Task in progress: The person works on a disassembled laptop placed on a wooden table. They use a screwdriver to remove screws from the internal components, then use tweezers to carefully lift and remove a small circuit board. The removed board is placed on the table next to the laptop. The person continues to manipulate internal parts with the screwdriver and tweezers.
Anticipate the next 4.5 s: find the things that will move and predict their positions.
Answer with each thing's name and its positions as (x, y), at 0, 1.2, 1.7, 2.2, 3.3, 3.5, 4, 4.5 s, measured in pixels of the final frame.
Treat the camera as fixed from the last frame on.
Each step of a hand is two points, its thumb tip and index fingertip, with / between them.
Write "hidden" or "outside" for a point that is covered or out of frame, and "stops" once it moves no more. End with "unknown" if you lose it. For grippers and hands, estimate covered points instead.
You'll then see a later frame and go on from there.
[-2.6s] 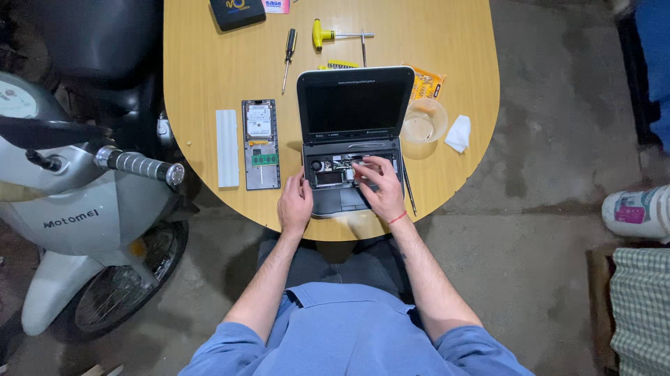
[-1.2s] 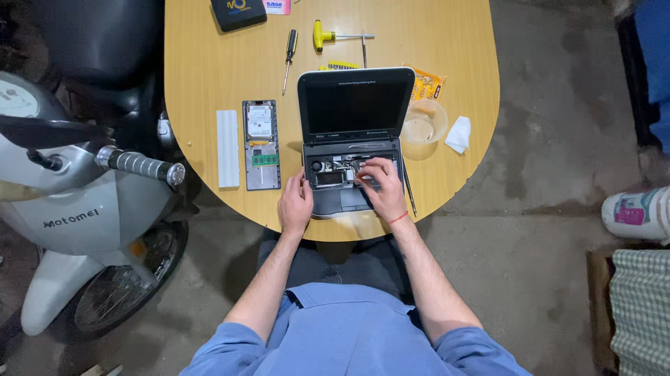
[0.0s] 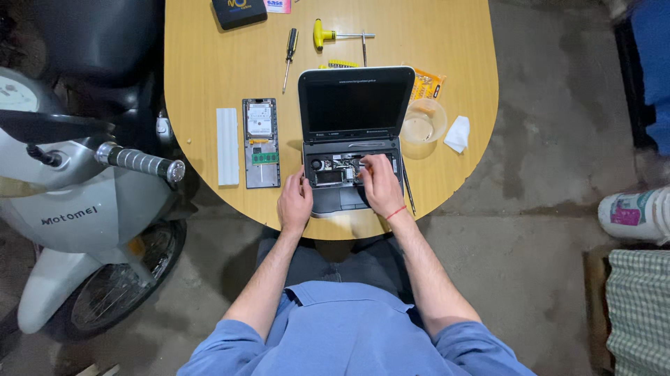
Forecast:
orange-handled screwdriver: (362, 170) (362, 172) (366, 170) (378, 165) (378, 166) (378, 166) (377, 164) (368, 174)
left hand: (307, 181)/(305, 168) (306, 181)/(304, 168) (306, 181)/(304, 168) (306, 181)/(304, 168) (353, 179)/(349, 167) (352, 176)/(351, 170) (343, 174)/(341, 171) (328, 169)/(327, 167)
right hand: (365, 170)/(361, 161) (361, 174)/(355, 168) (370, 170)/(367, 160) (387, 165)/(392, 153) (391, 163)/(395, 154) (391, 163)/(394, 155) (391, 163)/(396, 157) (371, 180)/(380, 174)

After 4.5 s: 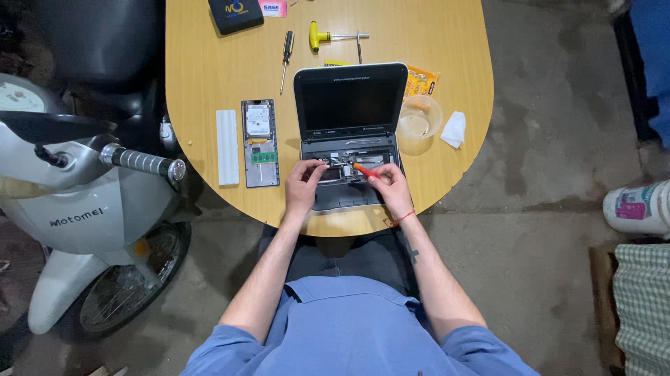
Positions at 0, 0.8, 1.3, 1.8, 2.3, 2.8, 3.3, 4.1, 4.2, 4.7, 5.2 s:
orange-handled screwdriver: (365, 171) (329, 148) (325, 143) (324, 143) (330, 142) stops
clear plastic cup: (418, 122) (418, 122) (418, 122) (418, 122) (418, 122) (418, 122) (418, 122) (419, 125) (420, 136) (426, 149) (425, 150)
left hand: (325, 167)/(324, 165) (323, 174)/(326, 172) (323, 173)/(327, 171) (323, 172)/(327, 170) (330, 168)/(334, 167) (339, 164)/(343, 161) (307, 176)/(300, 160) (306, 176)/(302, 163) stops
right hand: (368, 177)/(377, 171) (339, 150)/(338, 144) (334, 146)/(334, 140) (335, 149)/(335, 138) (334, 172)/(331, 169) (387, 153)/(386, 152) (418, 138)/(421, 137) (415, 141)/(417, 142) (416, 153)/(418, 154) (424, 157)/(427, 151) (416, 171)/(423, 163)

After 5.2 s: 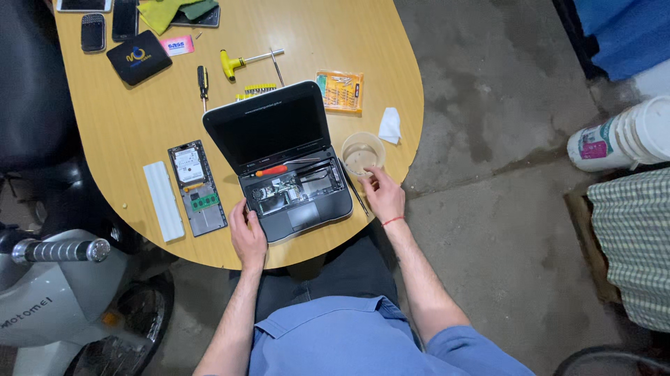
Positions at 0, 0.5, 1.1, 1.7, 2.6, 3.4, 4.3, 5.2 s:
thin black paintbrush: (353, 186) (353, 186) (353, 186) (353, 186) (351, 188) (353, 177) (293, 228) (309, 197)
left hand: (250, 213)/(245, 200) (249, 213)/(244, 200) (242, 218)/(234, 204) (247, 220)/(246, 208) (248, 220)/(248, 208) (249, 220)/(248, 207) (273, 218)/(270, 202) (264, 209)/(255, 191)
right hand: (360, 179)/(364, 170) (367, 171)/(368, 159) (333, 196)/(332, 186) (299, 180)/(295, 173) (360, 200)/(365, 198) (381, 199)/(384, 197) (359, 188)/(356, 189) (359, 197)/(361, 193)

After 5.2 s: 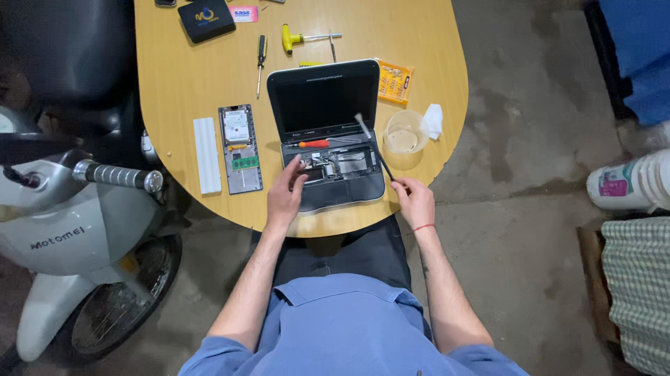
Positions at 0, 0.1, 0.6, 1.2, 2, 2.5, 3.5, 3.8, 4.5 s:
thin black paintbrush: (378, 153) (387, 155) (385, 145) (356, 125) stops
metal tweezers: (345, 140) (345, 140) (345, 140) (342, 141) (360, 150) (346, 176) stops
left hand: (305, 176)/(300, 158) (296, 179)/(294, 163) (286, 181)/(285, 170) stops
right hand: (392, 183)/(394, 181) (397, 186)/(399, 183) (388, 182)/(392, 180) (349, 144)/(348, 138) (363, 161)/(360, 152) (355, 176)/(353, 175) stops

